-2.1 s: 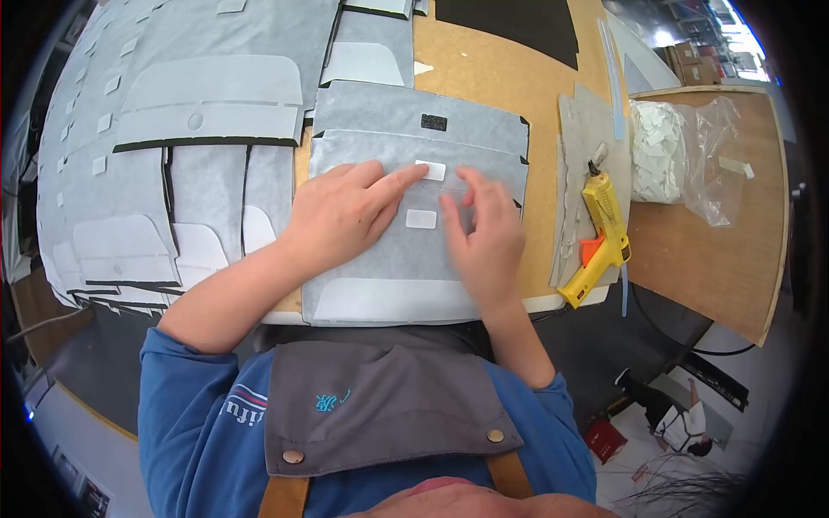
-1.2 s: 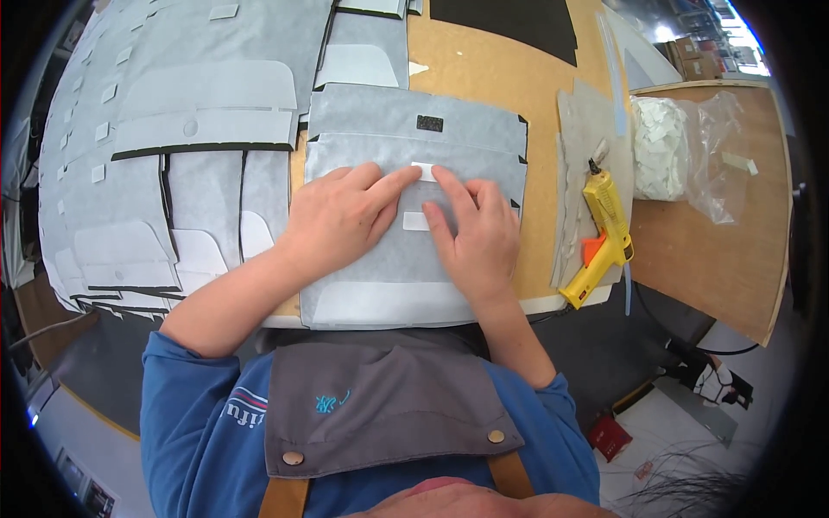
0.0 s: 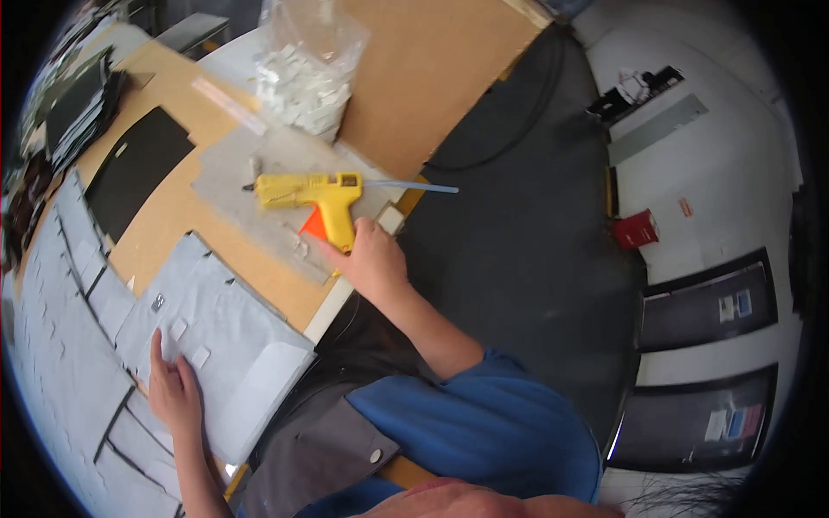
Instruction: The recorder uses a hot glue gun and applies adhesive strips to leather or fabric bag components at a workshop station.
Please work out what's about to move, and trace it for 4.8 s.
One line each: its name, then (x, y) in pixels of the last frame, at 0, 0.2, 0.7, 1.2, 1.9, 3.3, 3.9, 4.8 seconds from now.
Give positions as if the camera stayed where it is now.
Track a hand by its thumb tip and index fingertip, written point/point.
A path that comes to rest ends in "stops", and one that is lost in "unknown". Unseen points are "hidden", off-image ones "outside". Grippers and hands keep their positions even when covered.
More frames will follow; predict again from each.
yellow hot glue gun: (324, 198) (329, 189) (395, 155) (428, 23) outside (230, 268) (233, 264) (215, 281)
left hand: (176, 361)/(154, 331) (185, 357)/(163, 328) (186, 359)/(166, 330) (288, 392)/(279, 372) (228, 489)/(220, 491) (200, 392)/(188, 362) (202, 391)/(190, 360) (263, 293)/(237, 245)
right hand: (320, 249)/(356, 235) (331, 235)/(358, 223) (387, 224)/(400, 190) (450, 121)/(377, 48) (307, 58)/(272, 16) (256, 308)/(236, 280) (258, 306)/(241, 276) (233, 325)/(223, 274)

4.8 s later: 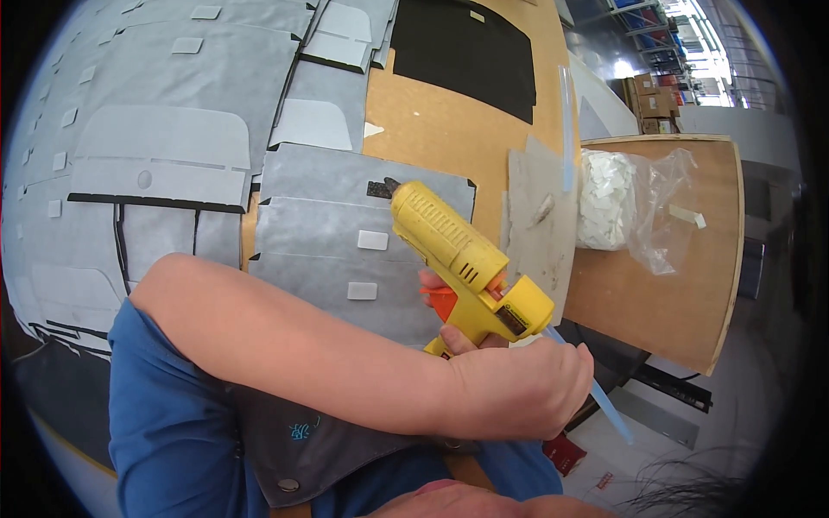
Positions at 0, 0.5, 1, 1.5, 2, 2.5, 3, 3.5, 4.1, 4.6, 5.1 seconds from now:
yellow hot glue gun: (466, 269) (488, 271) (472, 265) (471, 263) (472, 259) (479, 260) (482, 262) (469, 257) (481, 262) (482, 265) (475, 259)
left hand: (536, 369)/(580, 347) (402, 330)/(442, 308) (312, 284)/(344, 262) stops
right hand: (452, 328)/(464, 261) (469, 333)/(470, 272) (464, 316)/(460, 269) (464, 313)/(460, 269) (465, 307)/(458, 267) (472, 306)/(463, 270) (477, 308)/(470, 267) (469, 303)/(457, 267) (477, 308)/(469, 271) (477, 313)/(466, 275) (468, 309)/(460, 270)

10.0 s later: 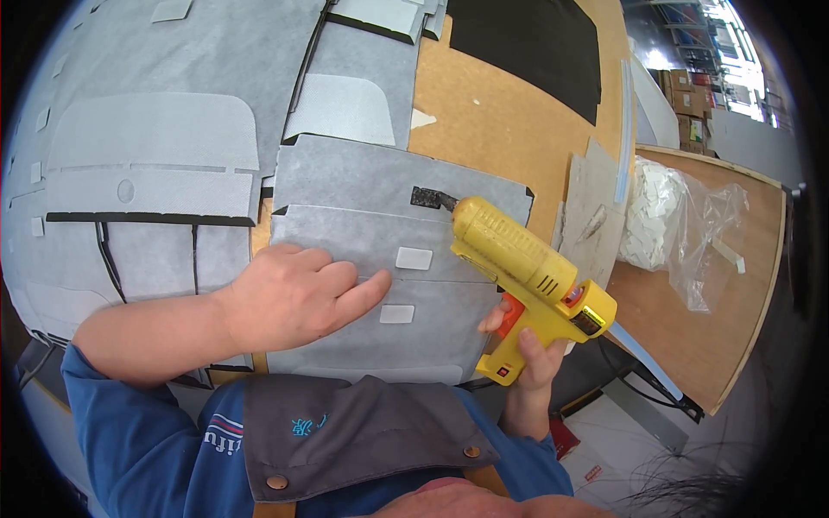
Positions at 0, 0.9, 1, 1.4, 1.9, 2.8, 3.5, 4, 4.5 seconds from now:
yellow hot glue gun: (531, 280) (531, 288) (532, 289) (533, 288) (599, 312) (597, 300) stops
small white strip: hidden hidden hidden hidden hidden (376, 388) (442, 390) (443, 306) (424, 182)
right hand: (523, 333)/(517, 287) (520, 341)/(512, 299) (522, 340)/(514, 298) (524, 337)/(517, 294) (593, 338)/(581, 309) (583, 328)/(575, 326) (454, 375)/(459, 384) (457, 298)/(458, 288) (436, 173)/(444, 179)

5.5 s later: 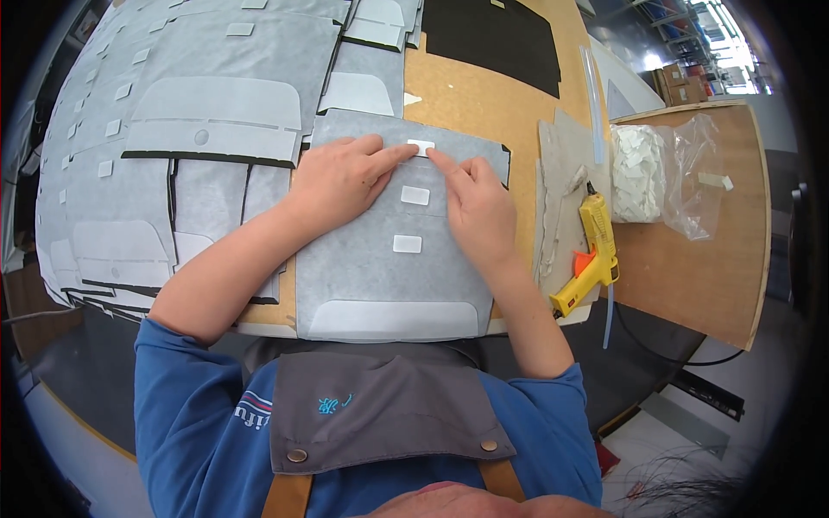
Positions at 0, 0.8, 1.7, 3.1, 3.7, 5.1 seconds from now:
layered grey panels with white tabs: (404, 236) (404, 236) (404, 236) (401, 237) (404, 248) (184, 163)
small white strip: (421, 148) (421, 150) (421, 150) (422, 150) (456, 172) (215, 71)
left hand: (386, 169)/(410, 152) (387, 169)/(411, 153) (385, 159)/(406, 129) (370, 128)/(373, 114) (301, 184)/(307, 190) (146, 162)/(146, 139)
right hand: (453, 185)/(436, 156) (453, 178)/(433, 150) (450, 168)/(443, 141) (422, 136)/(445, 117) (467, 162)/(476, 154) (482, 64)/(481, 50)

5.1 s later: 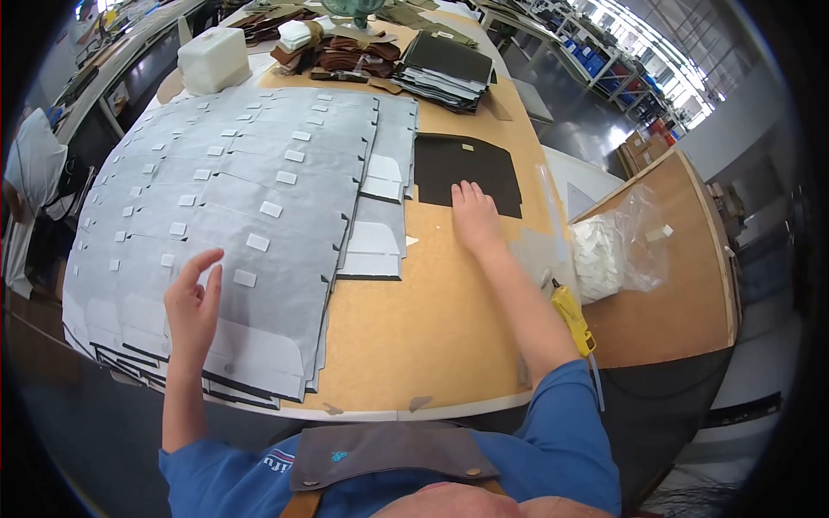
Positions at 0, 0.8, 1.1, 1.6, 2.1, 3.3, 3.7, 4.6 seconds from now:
black leather panel with grey backing: (466, 174) (465, 134) (446, 183) (430, 312) (413, 337) (409, 331) stops
left hand: (214, 268)/(215, 251) (242, 290)/(246, 276) (291, 304)/(295, 284) (354, 309)/(365, 293) (342, 305)/(343, 287) (344, 319)/(356, 297) (342, 324)/(353, 306) (346, 333)/(357, 319)
right hand: (457, 202)/(455, 190) (499, 155)/(497, 151) (527, 177)/(520, 157) (473, 320)/(469, 307) (455, 373)/(441, 364) (455, 112)/(477, 95) (473, 90)/(468, 100) (462, 85)/(474, 87)

